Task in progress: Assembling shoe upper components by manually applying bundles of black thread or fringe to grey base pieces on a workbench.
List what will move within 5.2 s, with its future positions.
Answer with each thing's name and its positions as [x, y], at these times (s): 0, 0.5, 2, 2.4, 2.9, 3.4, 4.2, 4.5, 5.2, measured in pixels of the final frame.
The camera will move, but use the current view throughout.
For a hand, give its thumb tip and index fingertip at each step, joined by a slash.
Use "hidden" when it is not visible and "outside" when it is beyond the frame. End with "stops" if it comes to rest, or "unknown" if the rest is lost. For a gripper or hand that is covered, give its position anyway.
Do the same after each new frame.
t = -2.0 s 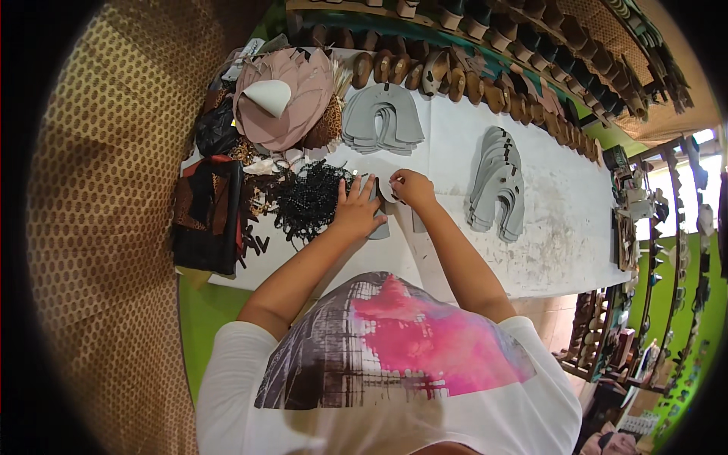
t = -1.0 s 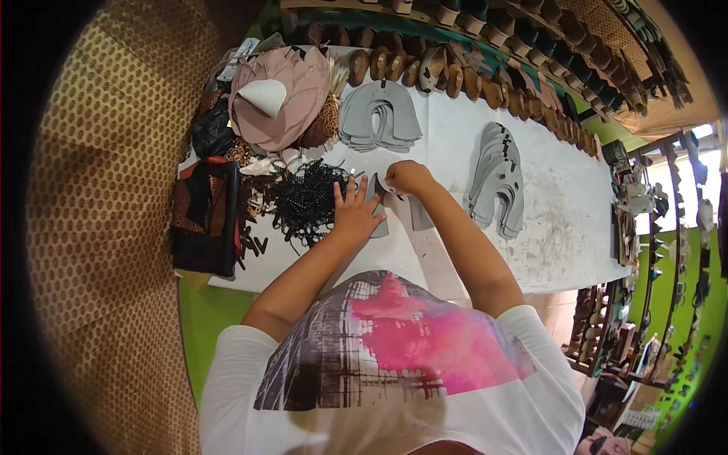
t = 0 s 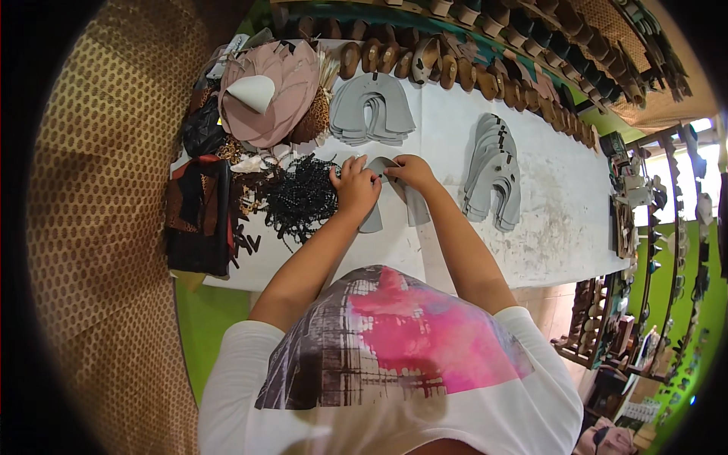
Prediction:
left hand: [377, 182]/[371, 180] [377, 185]/[376, 178] [382, 205]/[372, 192] stops
right hand: [386, 173]/[392, 172] [385, 172]/[391, 170] [385, 176]/[384, 175] [383, 174]/[381, 173] [384, 175]/[388, 175] [384, 171]/[388, 170] [382, 171]/[383, 167] [383, 169]/[384, 164] [386, 150]/[393, 164]

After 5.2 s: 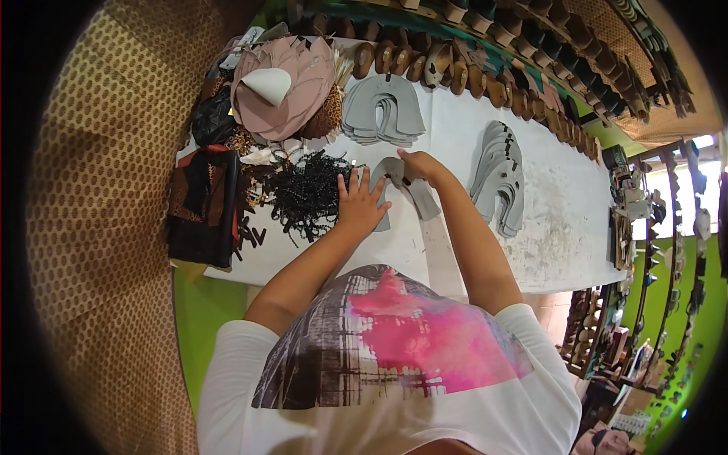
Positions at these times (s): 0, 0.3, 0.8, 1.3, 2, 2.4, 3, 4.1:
right hand: [395, 151]/[400, 166] [395, 172]/[391, 170] [393, 173]/[392, 172] [391, 174]/[393, 172] [390, 170]/[391, 168] [394, 172]/[394, 170] [393, 167]/[391, 162] [401, 183]/[398, 175]

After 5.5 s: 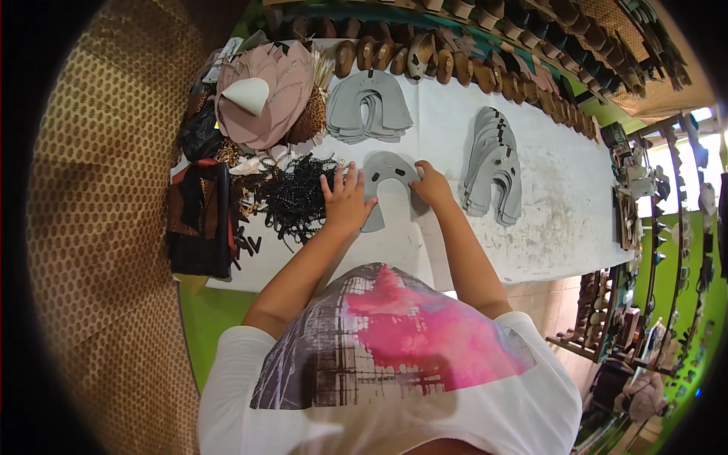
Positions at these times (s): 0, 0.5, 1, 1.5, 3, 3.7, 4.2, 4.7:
grey U-shaped shoe upper piece: [387, 163] [386, 164] [386, 164] [387, 165] [501, 184] [504, 159] stops
short black strip: [375, 176] hidden hidden hidden [478, 185] hidden hidden hidden
left hand: [372, 199]/[363, 173] [381, 201]/[378, 177] [384, 199]/[379, 173] [386, 204]/[374, 175] [456, 194]/[449, 194] [476, 179]/[479, 157] [481, 180]/[485, 156] [481, 185]/[480, 158]
right hand: [410, 181]/[419, 164] [393, 194]/[402, 171] [394, 195]/[401, 173] [399, 196]/[407, 176] [498, 199]/[495, 192] [481, 182]/[491, 160] unknown

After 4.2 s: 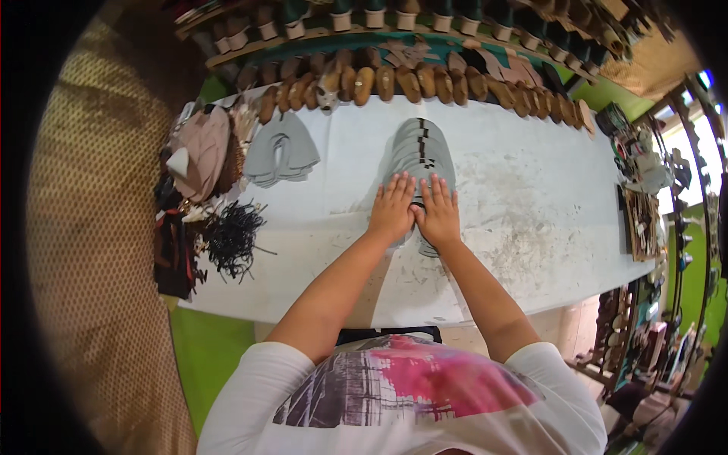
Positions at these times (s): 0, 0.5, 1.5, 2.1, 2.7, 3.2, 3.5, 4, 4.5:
grey U-shaped shoe upper piece: [281, 126] [281, 126] [281, 126] [283, 127] [269, 180] [291, 222] [304, 217] stops
left hand: [412, 206]/[412, 178] [415, 211]/[411, 181] [269, 173]/[271, 166] [265, 159]/[266, 158] [261, 199]/[256, 198] [290, 277]/[289, 263] [313, 246]/[303, 220] [314, 254]/[302, 227] [315, 262]/[301, 234]

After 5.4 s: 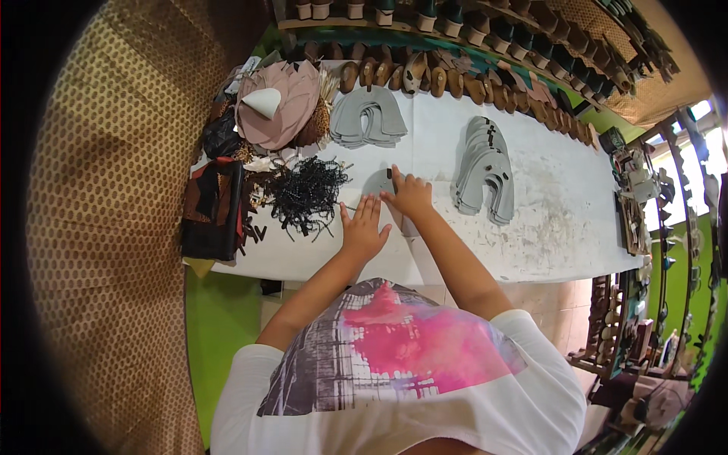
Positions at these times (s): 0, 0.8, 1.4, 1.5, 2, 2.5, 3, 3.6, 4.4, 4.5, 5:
short black strip: hidden hidden hidden hidden hidden hidden hidden [282, 187] [376, 204] [391, 201] [397, 192]
left hand: [388, 226]/[377, 198] [387, 197]/[381, 175] [381, 241]/[363, 211] [380, 244]/[363, 214] [369, 242]/[361, 216] [290, 223]/[289, 219] [262, 204]/[259, 197] [277, 185]/[275, 180] [367, 205]/[365, 200] [373, 203]/[372, 195] [379, 193]/[375, 171]
right hand: [382, 197]/[394, 171] [389, 201]/[395, 178] [394, 238]/[410, 213] [394, 239]/[411, 213] [393, 227]/[407, 211] [312, 211]/[314, 206] [272, 179]/[272, 172] [282, 192]/[287, 191] [379, 208]/[381, 207] [392, 206]/[394, 205] [401, 194]/[402, 194]

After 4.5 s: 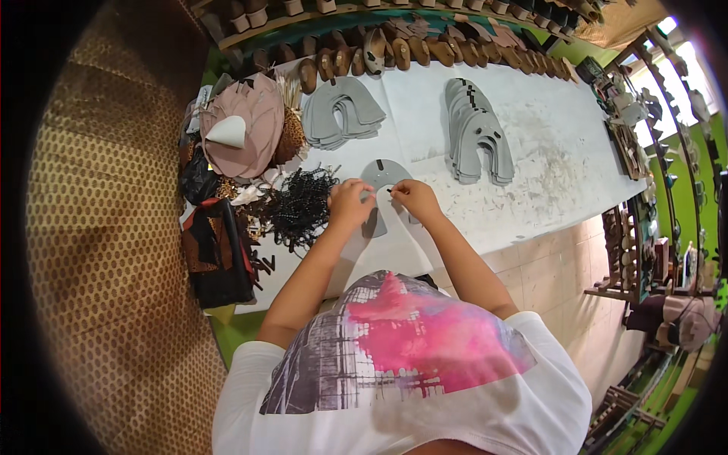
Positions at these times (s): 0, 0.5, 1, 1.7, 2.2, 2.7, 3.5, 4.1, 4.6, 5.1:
short black strip: [389, 191] [392, 179] [390, 177] hidden hidden hidden [399, 182] [393, 177] stops
left hand: [372, 198]/[368, 190] [375, 185]/[364, 164] [378, 185]/[369, 170] [384, 177]/[374, 171] [393, 187]/[384, 180] [386, 181]/[383, 177] [381, 176]/[380, 177] [378, 172]/[371, 174] [384, 167]/[376, 172] [371, 174]/[360, 168]
right hand: [392, 196]/[393, 194] [396, 180]/[397, 179] [394, 180]/[395, 178] [395, 189]/[394, 182] [402, 198]/[402, 187] [404, 200]/[404, 190] [404, 199]/[401, 184] stops

